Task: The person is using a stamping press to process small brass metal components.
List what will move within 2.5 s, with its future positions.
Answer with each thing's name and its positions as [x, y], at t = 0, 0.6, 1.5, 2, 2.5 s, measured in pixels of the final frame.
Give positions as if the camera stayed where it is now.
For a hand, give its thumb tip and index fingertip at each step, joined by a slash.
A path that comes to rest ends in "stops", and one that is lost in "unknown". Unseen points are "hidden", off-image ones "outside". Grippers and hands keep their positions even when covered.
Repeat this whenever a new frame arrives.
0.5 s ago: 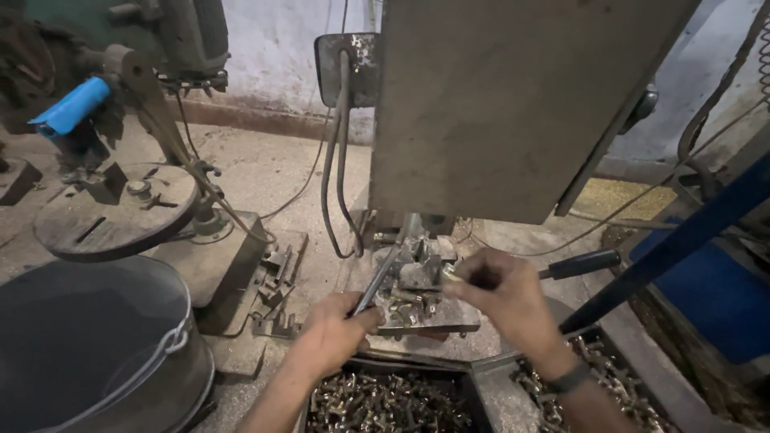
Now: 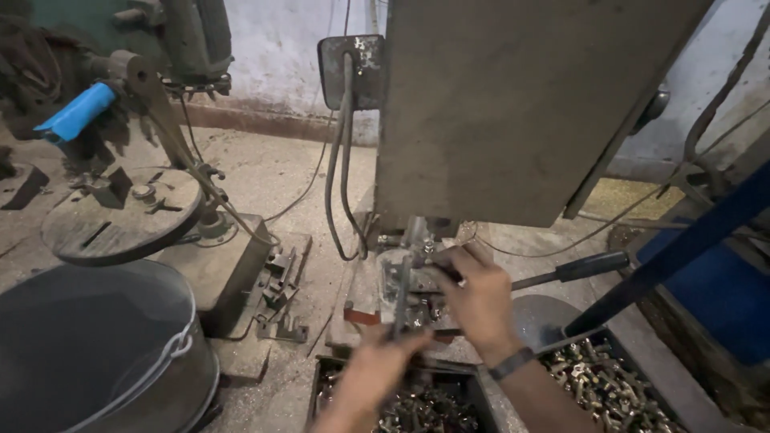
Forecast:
steel clamp lever: [401, 310] [409, 318] [402, 309] [378, 295] [374, 297]
press lever with black grip: [561, 274] [561, 302] [561, 277] stops
left hand: [420, 335]/[412, 351] [421, 312]/[429, 336] [417, 332]/[418, 349] [383, 323]/[375, 327] [381, 325]/[375, 328]
right hand: [433, 265]/[445, 255] [570, 292]/[588, 277] [556, 403]/[558, 397] [543, 424]/[548, 400] outside/[531, 425]

